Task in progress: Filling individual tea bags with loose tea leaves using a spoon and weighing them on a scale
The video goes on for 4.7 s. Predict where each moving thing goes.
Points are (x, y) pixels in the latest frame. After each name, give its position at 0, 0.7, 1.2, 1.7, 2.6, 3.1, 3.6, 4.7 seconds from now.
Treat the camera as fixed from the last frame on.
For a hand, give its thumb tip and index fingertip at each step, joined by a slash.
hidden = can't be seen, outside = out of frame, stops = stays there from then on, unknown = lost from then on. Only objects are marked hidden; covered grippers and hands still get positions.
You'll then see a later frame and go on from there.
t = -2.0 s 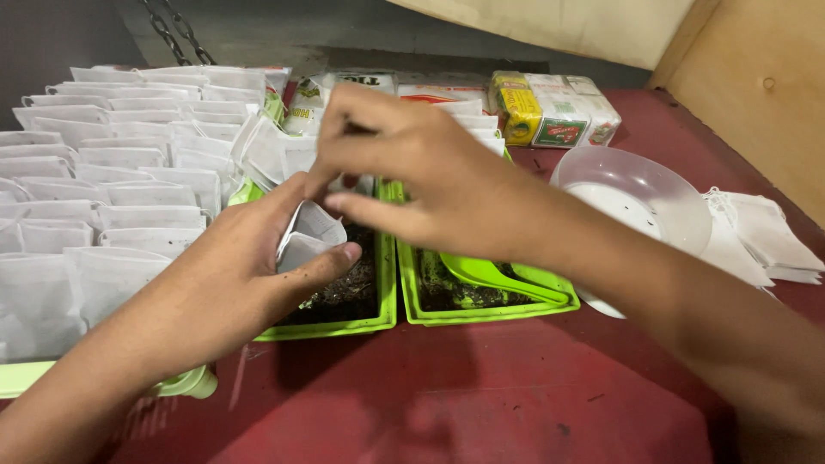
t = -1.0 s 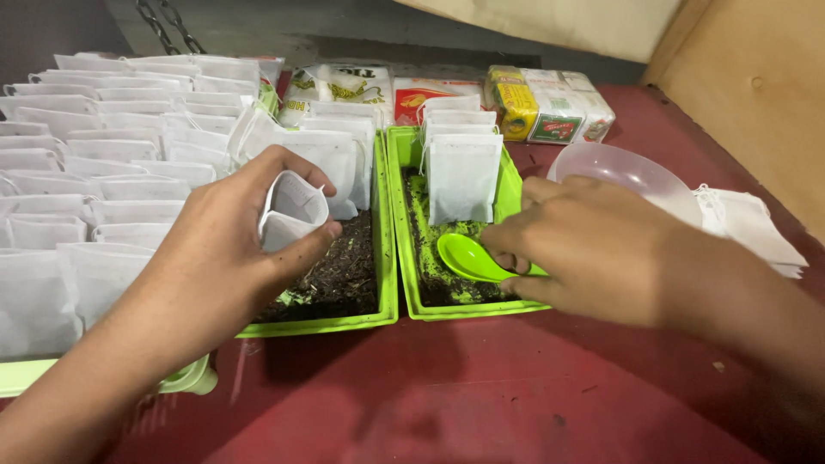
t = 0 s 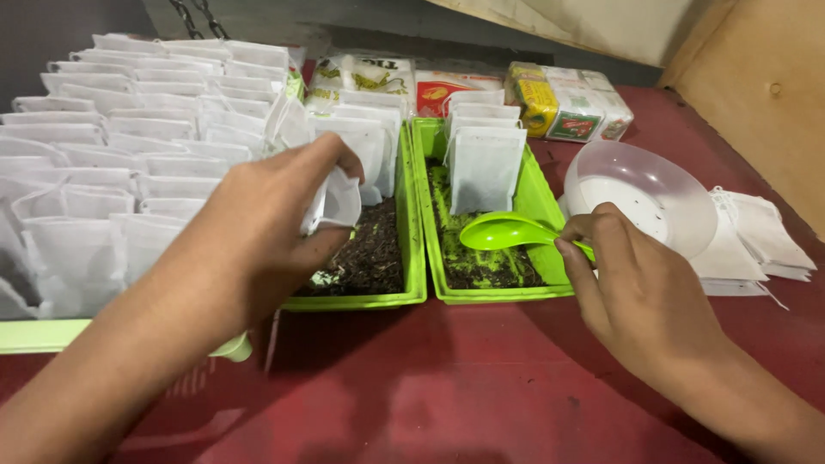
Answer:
white drawstring tea bag: (334, 204) (283, 215) (274, 211) (283, 215) (294, 222) (292, 225) (299, 230) (290, 242)
green plastic spoon: (516, 232) (403, 195) (372, 203) (360, 234) (366, 202) (373, 227) (375, 232) (411, 160)
left hand: (341, 237)/(350, 181) (295, 251)/(306, 203) (313, 231)/(304, 197) (295, 254)/(297, 193) (300, 250)/(302, 217) (308, 240)/(303, 217) (314, 253)/(304, 230) (346, 216)/(344, 220)
right hand: (570, 253)/(580, 238) (460, 211)/(445, 188) (405, 197)/(400, 186) (395, 219)/(388, 215) (422, 187)/(378, 174) (402, 194)/(380, 192) (379, 195)/(383, 202) (434, 114)/(428, 126)

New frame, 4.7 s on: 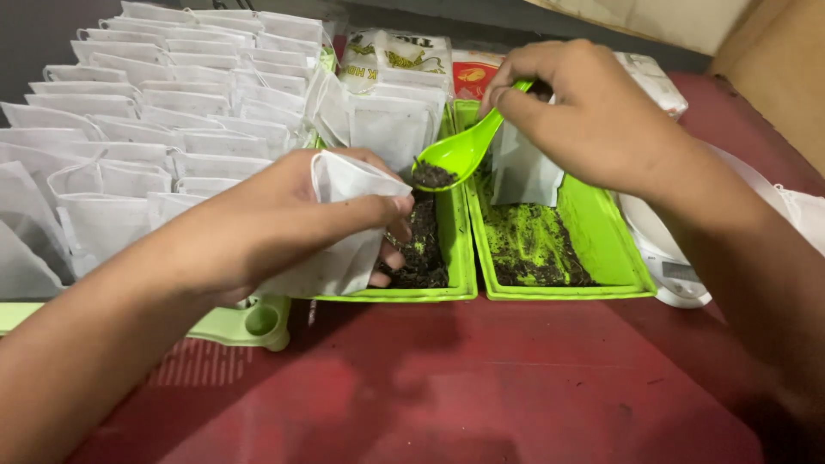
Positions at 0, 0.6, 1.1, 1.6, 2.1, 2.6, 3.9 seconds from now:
white drawstring tea bag: (346, 232) (379, 251) (353, 214) (374, 175) (375, 188) (404, 204) (392, 201)
green plastic spoon: (469, 146) (467, 113) (464, 113) (461, 134) (457, 147) (464, 146) (443, 132)
left hand: (407, 206)/(402, 210) (428, 199)/(428, 217) (412, 171)/(403, 165) (400, 192)/(374, 168) (407, 209)/(373, 183) (445, 225)/(403, 200) (427, 213)/(428, 207)
right hand: (499, 96)/(487, 109) (504, 60)/(487, 79) (508, 62)/(489, 79) (507, 77)/(481, 99) (498, 97)/(478, 110) (500, 93)/(484, 108) (467, 85)/(457, 95)

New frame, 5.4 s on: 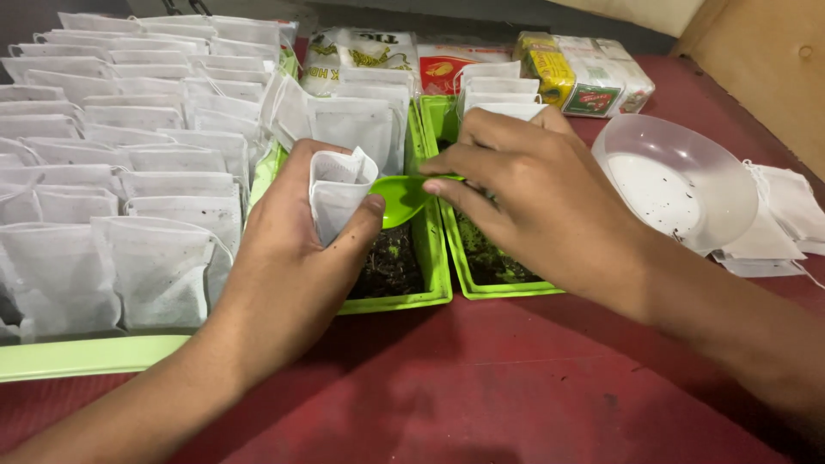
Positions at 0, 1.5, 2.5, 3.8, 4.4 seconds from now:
white drawstring tea bag: (339, 196) (347, 199) (355, 195) (358, 212) (377, 226)
green plastic spoon: (409, 195) (411, 235) (423, 222) (476, 146) (469, 130)
green rectangular tray of tea leaves: (384, 235) (384, 230) (394, 218) (412, 237) (412, 237)
left hand: (372, 199)/(358, 170) (371, 206)/(366, 192) (378, 204)/(372, 184) (398, 208)/(398, 201) (412, 233)/(404, 237)
right hand: (432, 188)/(420, 170) (459, 212)/(434, 211) (462, 209)/(444, 198) (526, 102)/(500, 123) (524, 78)/(496, 99)

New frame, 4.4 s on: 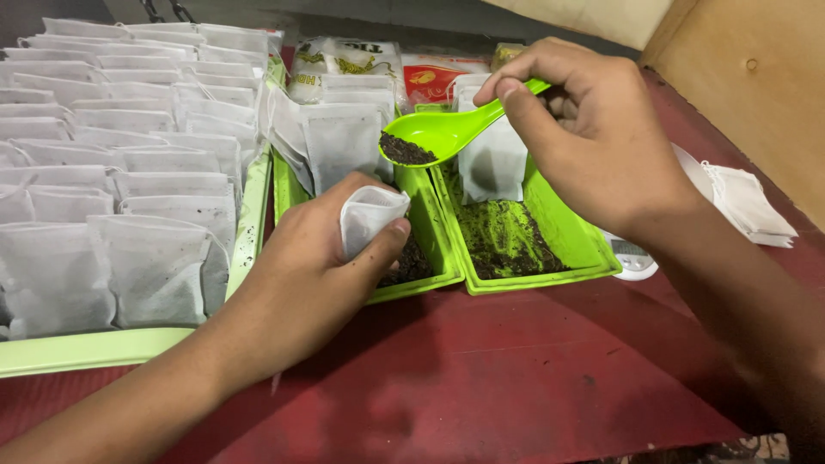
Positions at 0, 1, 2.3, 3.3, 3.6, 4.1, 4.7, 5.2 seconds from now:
white drawstring tea bag: (370, 220) (363, 218) (345, 200) (345, 208) (353, 199) (352, 199) (361, 187) (355, 183)
green plastic spoon: (454, 131) (419, 154) (444, 124) (407, 183) (404, 195) (412, 224) stops
left hand: (403, 226)/(396, 231) (409, 222)/(412, 179) (379, 199)/(371, 194) (368, 173)/(362, 183) (347, 158)/(341, 173) (352, 183)/(332, 156) (363, 172)/(362, 193) (365, 175)/(373, 180)
right hand: (503, 84)/(478, 103) (452, 129)/(432, 114) (486, 97)/(485, 109) (415, 167)/(422, 172) (420, 192)/(430, 189) (421, 199)/(434, 196) (450, 169)/(440, 189) (462, 184)/(440, 192)

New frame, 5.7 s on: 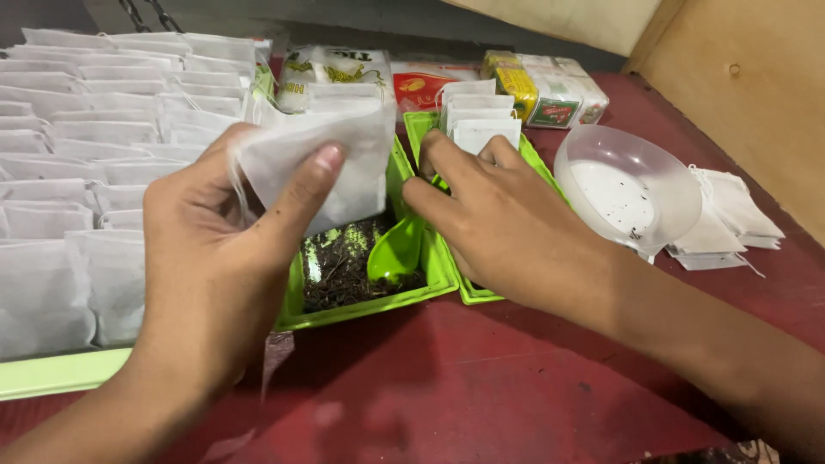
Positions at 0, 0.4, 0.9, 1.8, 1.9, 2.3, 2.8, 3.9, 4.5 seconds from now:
white drawstring tea bag: (322, 168) (320, 170) (325, 188) (362, 225) (356, 213) (371, 222) (382, 234) (344, 197) (388, 244)
green plastic spoon: (402, 242) (400, 251) (425, 192) (454, 144) (456, 157) (469, 188) (472, 181) (479, 140) (467, 139)
left hand: (333, 155)/(339, 152) (316, 153)/(340, 136) (333, 153)/(342, 154) (378, 193)/(354, 207) (374, 194)/(351, 200) (384, 237)/(362, 227) (369, 281)/(383, 220) (357, 177)/(331, 175) (401, 225)/(375, 238)
right hand: (452, 208)/(426, 200) (416, 212)/(427, 211) (447, 141)/(463, 162) (472, 88)/(496, 100) (483, 102)/(496, 115) (515, 136)/(517, 156) (526, 130)/(524, 148) (530, 88)/(529, 112) (516, 87)/(517, 113)

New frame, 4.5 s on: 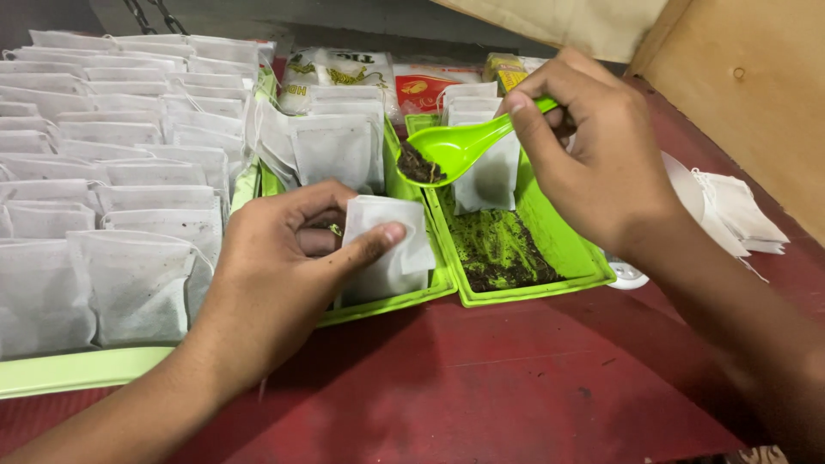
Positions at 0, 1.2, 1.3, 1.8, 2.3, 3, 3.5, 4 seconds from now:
white drawstring tea bag: (385, 249) (378, 216) (379, 216) (381, 210) (384, 209) (372, 208) (333, 183) (317, 183)
green plastic spoon: (465, 144) (434, 154) (434, 159) (414, 157) (410, 161) (459, 128) (400, 178) (367, 177)
left hand: (398, 230)/(372, 243) (380, 204)/(372, 188) (379, 203)/(373, 186) (377, 205)/(372, 176) (375, 207)/(380, 183) (364, 193)/(358, 211) (328, 166)/(327, 169) (330, 168)/(291, 167)
right hand: (514, 94)/(515, 119) (474, 139)/(475, 132) (474, 143)/(474, 137) (465, 158)/(470, 152) (467, 155)/(468, 158) (507, 122)/(511, 127) (459, 184)/(433, 156) (387, 183)/(406, 194)

